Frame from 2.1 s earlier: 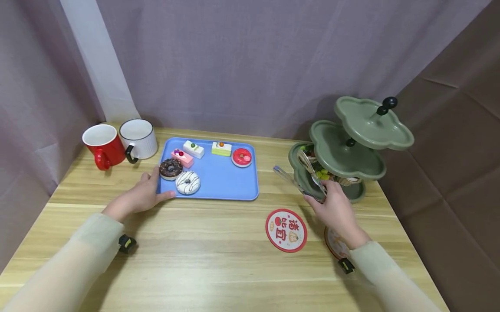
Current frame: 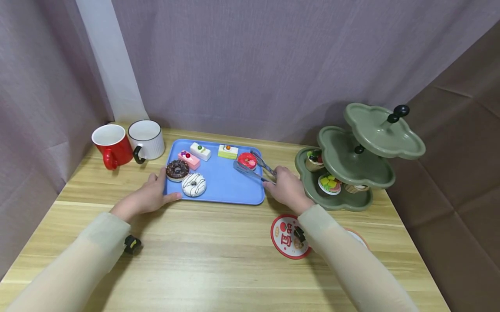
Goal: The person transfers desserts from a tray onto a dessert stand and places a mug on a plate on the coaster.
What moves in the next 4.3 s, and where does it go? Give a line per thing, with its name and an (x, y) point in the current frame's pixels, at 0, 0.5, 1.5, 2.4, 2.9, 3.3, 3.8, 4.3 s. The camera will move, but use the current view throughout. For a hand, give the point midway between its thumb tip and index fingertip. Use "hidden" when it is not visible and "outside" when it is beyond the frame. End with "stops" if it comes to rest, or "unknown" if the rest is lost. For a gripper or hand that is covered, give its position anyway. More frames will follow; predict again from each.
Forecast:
metal tongs: (259, 172) (258, 171) (264, 167) (319, 154) (346, 151) (352, 153) stops
red glazed donut: (247, 160) (246, 161) (250, 156) (303, 137) (332, 135) (342, 136) stops
right hand: (277, 179) (278, 180) (284, 177) (337, 167) (362, 164) (366, 168) stops

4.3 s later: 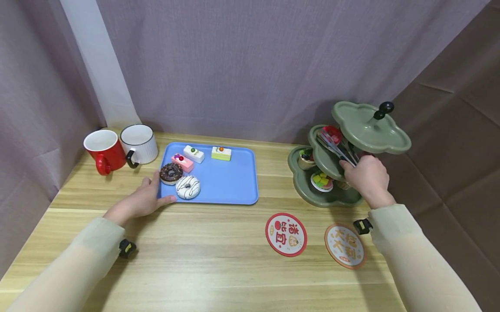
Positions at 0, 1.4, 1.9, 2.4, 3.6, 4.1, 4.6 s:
metal tongs: (340, 150) (333, 147) (292, 151) (251, 167) (211, 189) (209, 189) (207, 189)
right hand: (355, 164) (349, 158) (309, 162) (273, 177) (234, 194) (231, 195) (229, 195)

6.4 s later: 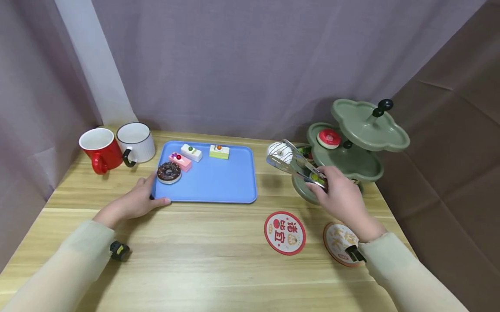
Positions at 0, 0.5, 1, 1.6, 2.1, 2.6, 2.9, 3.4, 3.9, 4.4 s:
metal tongs: (299, 167) (340, 166) (366, 171) (384, 174) (385, 173) (385, 173) (385, 173) (360, 175) (297, 169) (244, 173)
white striped donut: (279, 154) (320, 151) (347, 155) (366, 157) (372, 157) (366, 157) stops
right hand: (321, 178) (360, 180) (385, 186) (401, 188) (402, 186) (399, 186) (398, 187) (376, 190) (317, 184) (265, 184)

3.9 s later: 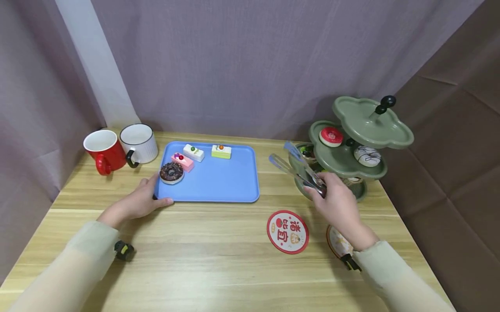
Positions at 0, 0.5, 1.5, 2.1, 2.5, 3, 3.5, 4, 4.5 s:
metal tongs: (298, 168) (246, 173) (193, 182) (188, 181) (188, 180) (190, 180) (202, 181) (211, 176) (227, 174)
chocolate sprinkle donut: (171, 172) (171, 172) (171, 172) (171, 173) (172, 172) (174, 173) (185, 174) (195, 170) (209, 165)
right hand: (319, 183) (267, 183) (220, 191) (214, 188) (213, 187) (215, 188) (227, 191) (237, 188) (249, 186)

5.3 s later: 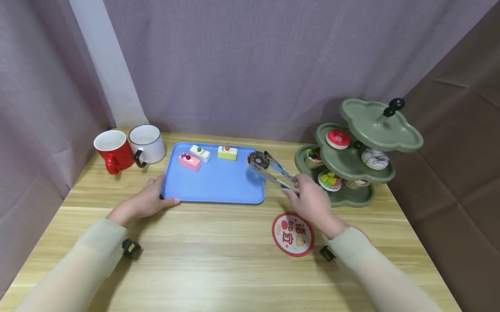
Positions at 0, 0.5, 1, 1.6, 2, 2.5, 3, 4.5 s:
metal tongs: (276, 172) (305, 170) (330, 168) (361, 170) (367, 172) (365, 173) (367, 173) (304, 166)
chocolate sprinkle donut: (259, 160) (288, 154) (312, 148) (346, 149) (351, 151) (349, 154) (347, 157) (344, 157)
right hand: (296, 185) (326, 184) (349, 184) (379, 189) (385, 191) (383, 191) (385, 190) (325, 178)

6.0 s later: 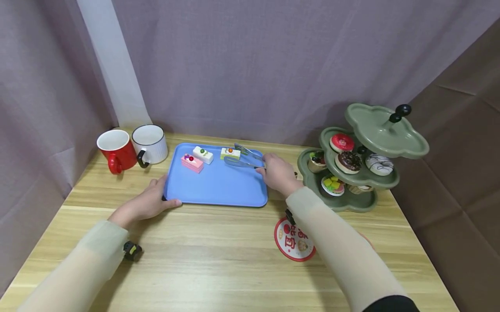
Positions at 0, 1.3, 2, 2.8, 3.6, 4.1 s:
metal tongs: (247, 159) (244, 160) (252, 160) (294, 150) (351, 122) (392, 115)
yellow cake slice: (230, 154) (228, 156) (234, 155) (270, 137) (325, 102) (370, 95)
right hand: (268, 164) (267, 166) (276, 170) (320, 162) (375, 139) (417, 136)

